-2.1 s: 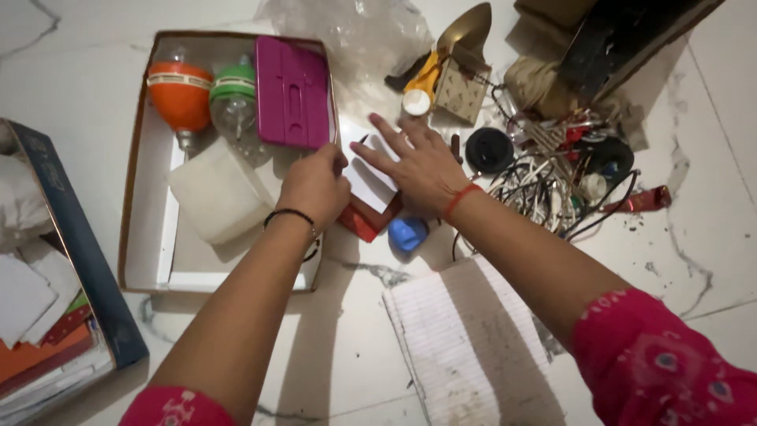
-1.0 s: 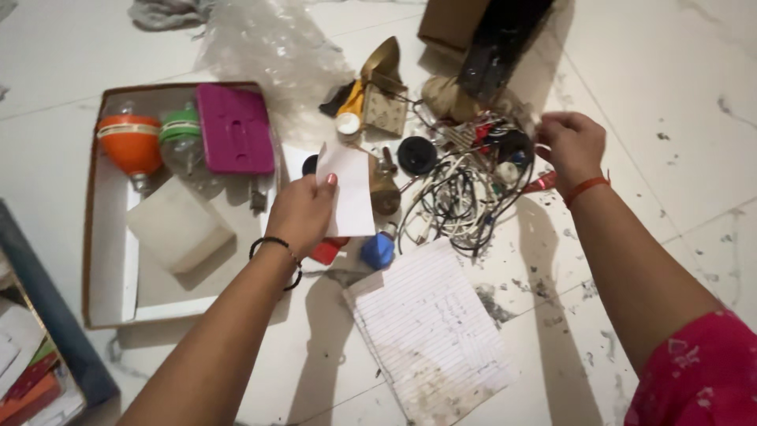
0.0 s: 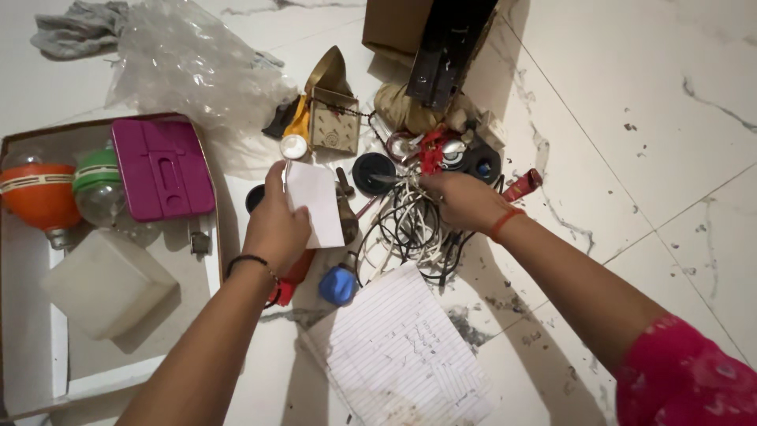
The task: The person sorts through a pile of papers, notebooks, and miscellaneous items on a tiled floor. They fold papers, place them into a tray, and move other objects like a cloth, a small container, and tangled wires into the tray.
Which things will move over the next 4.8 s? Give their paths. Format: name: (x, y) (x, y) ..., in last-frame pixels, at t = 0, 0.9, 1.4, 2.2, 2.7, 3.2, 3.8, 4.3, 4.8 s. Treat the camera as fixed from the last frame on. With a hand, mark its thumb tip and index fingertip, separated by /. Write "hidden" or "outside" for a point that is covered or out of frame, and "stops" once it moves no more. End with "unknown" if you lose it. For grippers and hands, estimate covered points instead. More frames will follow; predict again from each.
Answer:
small white paper: (315, 204) (317, 184) (317, 210) (247, 240) (161, 279) outside outside stops
amber phone case: (302, 263) (302, 263) (302, 263) (302, 263) (302, 263) (302, 263) (302, 263) (302, 263) (288, 243)
white plug adapter: (488, 128) (523, 134) (509, 149) stops
left hand: (302, 211)/(279, 164) (299, 192)/(287, 149) (297, 223)/(304, 182) (182, 278)/(179, 283) (70, 374)/(47, 361) outside (46, 390)/(6, 365) (211, 325)/(193, 291) (297, 289)/(285, 265)
right hand: (444, 204)/(419, 179) (467, 149)/(472, 141) (463, 210)/(456, 209) (320, 201)/(321, 188) (111, 322)/(119, 307) (142, 286)/(149, 276) (237, 237)/(243, 225) (421, 221)/(427, 214) (417, 239)/(408, 207)

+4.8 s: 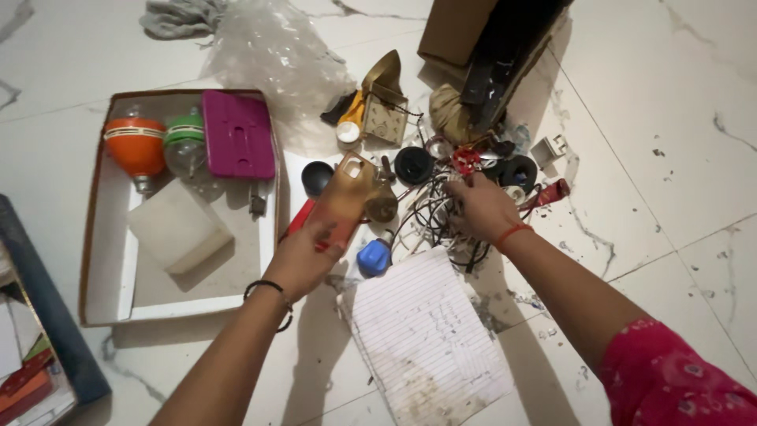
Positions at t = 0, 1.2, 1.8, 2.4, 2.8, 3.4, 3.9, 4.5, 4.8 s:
round black lid: (413, 166) (414, 175) (418, 177) (385, 221) (370, 206) (375, 197) (375, 192) (354, 234) (297, 217)
black foam ring: (517, 173) (517, 173) (517, 173) (517, 173) (520, 168) (525, 162) (527, 147) (347, 213) (277, 202)
amber phone case: (343, 199) (344, 191) (344, 187) (360, 221) stops
tangled black and white cables: (447, 215) (447, 215) (447, 215) (473, 228) (470, 213) stops
left hand: (343, 246)/(332, 225) (330, 209)/(322, 195) (365, 203)/(349, 186) (385, 214)/(377, 206) (368, 198)/(357, 187) (373, 189)/(356, 162) (362, 180)/(368, 174) (360, 213)/(351, 204) (288, 196)/(277, 183)
right hand: (452, 220)/(447, 189) (415, 191)/(398, 156) (421, 179)/(418, 175) (425, 205)/(417, 204) (514, 139)/(513, 134) (519, 174)/(537, 147) (539, 151)/(540, 130) (360, 212)/(352, 202) (360, 154)/(350, 148)

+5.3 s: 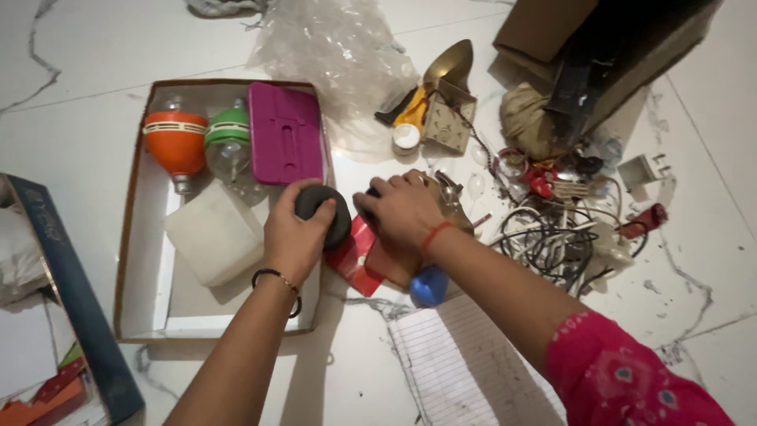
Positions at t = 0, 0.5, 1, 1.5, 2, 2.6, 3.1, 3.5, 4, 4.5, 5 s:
black foam ring: (321, 213) (407, 227) (455, 222) (457, 221) (461, 229) (398, 257) (355, 272) (396, 274) (412, 236) (281, 259) (166, 330)
small black bowl-shaped cap: (370, 204) hidden hidden hidden hidden hidden hidden hidden hidden (395, 224) (395, 224)
left hand: (331, 203)/(318, 187) (410, 221)/(399, 207) (449, 216)/(437, 198) (453, 216)/(441, 199) (456, 220)/(451, 200) (395, 254)/(378, 228) (360, 276)/(358, 264) (375, 278)/(379, 248) (395, 225)/(379, 209) (272, 246)/(258, 231) (153, 294)/(153, 294)
right hand: (371, 216)/(357, 204) (557, 190)/(553, 170) (529, 212)/(528, 195) (576, 205)/(568, 198) (494, 228)/(488, 187) (420, 260)/(404, 225) (381, 256)/(366, 229) (403, 277)/(385, 237) (445, 248)/(440, 230) (530, 209)/(521, 206) (419, 225)/(413, 222)

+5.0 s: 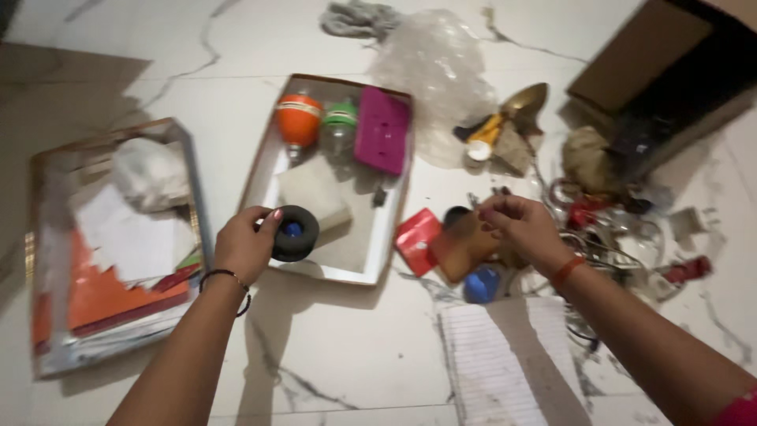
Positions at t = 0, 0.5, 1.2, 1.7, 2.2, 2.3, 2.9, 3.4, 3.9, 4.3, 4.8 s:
black foam ring: (291, 232) (167, 231) (164, 240) stops
stained lined notebook: (511, 367) (511, 367) (511, 367) (511, 367) (511, 367) (511, 367) (514, 364) (530, 326) (564, 212) (549, 158) (590, 176)
tangled black and white cables: (591, 290) (591, 290) (591, 290) (591, 290) (592, 256) (594, 250) (591, 271) stops
left hand: (277, 213)/(272, 217) (194, 237)/(166, 231) (441, 210)/(445, 199) (490, 209)/(493, 199) (499, 215)/(497, 213) (506, 211)/(501, 211) (447, 297)/(435, 281) (505, 252)/(504, 250) (476, 191)/(467, 183) (505, 184)/(502, 176) (536, 252)/(537, 234)
right hand: (488, 213)/(482, 211) (421, 200)/(415, 201) (465, 231)/(479, 177) (639, 224)/(640, 219) (599, 243)/(603, 231) (612, 222)/(612, 215) (528, 303)/(531, 267) (551, 281)/(544, 266) (641, 210)/(630, 212) (652, 176)/(653, 166) (597, 189)/(599, 174)

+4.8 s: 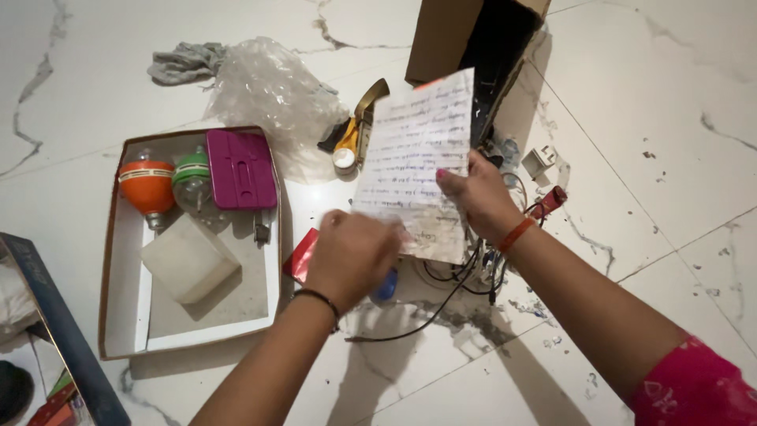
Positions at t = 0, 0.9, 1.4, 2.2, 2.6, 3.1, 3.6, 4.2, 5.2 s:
black foam ring: (12, 388) (12, 388) (12, 388) (35, 357) (31, 359) outside outside outside outside
stained lined notebook: (416, 166) (385, 158) (309, 199) (92, 269) (50, 272) (51, 274) outside outside outside
dark blue shoebox of papers: (41, 349) (41, 349) (41, 349) (41, 349) (41, 349) (41, 349) (41, 349) (41, 349) outside
left hand: (400, 248)/(399, 229) (365, 204)/(355, 177) (224, 235)/(227, 235) (27, 367)/outside (43, 359)/outside outside outside outside outside
right hand: (436, 171)/(437, 156) (408, 157)/(405, 131) (346, 182)/(342, 157) (119, 268)/(111, 238) (85, 273)/(75, 247) (84, 280)/(68, 244) (4, 293)/outside (67, 323)/(63, 315) (166, 264)/(147, 234)

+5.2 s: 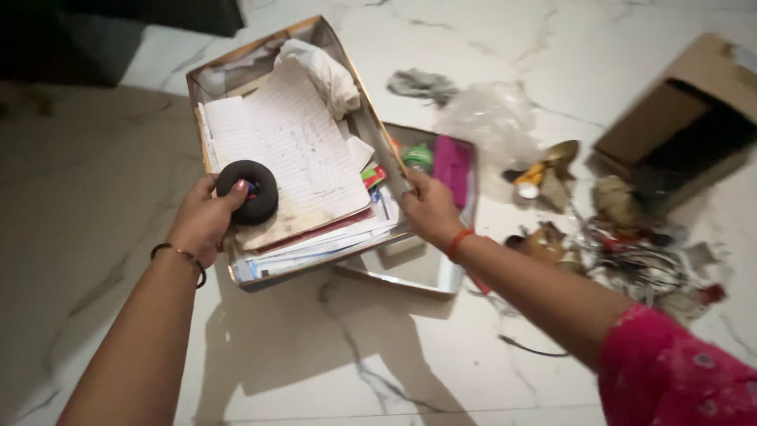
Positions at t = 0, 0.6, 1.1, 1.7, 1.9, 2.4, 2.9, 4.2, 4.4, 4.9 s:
black foam ring: (247, 192) (507, 183) (473, 190) hidden hidden hidden hidden hidden hidden hidden
stained lined notebook: (286, 154) (524, 156) (542, 207) (530, 193) (523, 192) (458, 184) (382, 204) (467, 217) (475, 214) (458, 206)
dark blue shoebox of papers: (302, 154) (549, 156) (566, 203) (552, 192) (545, 191) (484, 181) (397, 202) (482, 217) (490, 215) (473, 205)
cardboard tray with light bulbs: (414, 219) (414, 219) (414, 219) (386, 181) (364, 180) (343, 183) (305, 191) (356, 198) (350, 193) (321, 193)
left hand: (243, 184)/(237, 182) (485, 177)/(469, 171) (451, 194)/(437, 178) (422, 232)/(416, 235) (397, 237)/(391, 239) (405, 174)/(402, 208) (333, 191)/(330, 222) (427, 197)/(410, 230) (421, 218)/(398, 225) (366, 240)/(360, 244)
right hand: (407, 195)/(398, 172) (633, 226)/(629, 204) (658, 252)/(655, 256) (643, 248)/(639, 235) (636, 246)/(632, 234) (558, 228)/(554, 220) (467, 255)/(450, 261) (524, 249)/(532, 225) (557, 230)/(556, 226) (533, 213)/(533, 208)

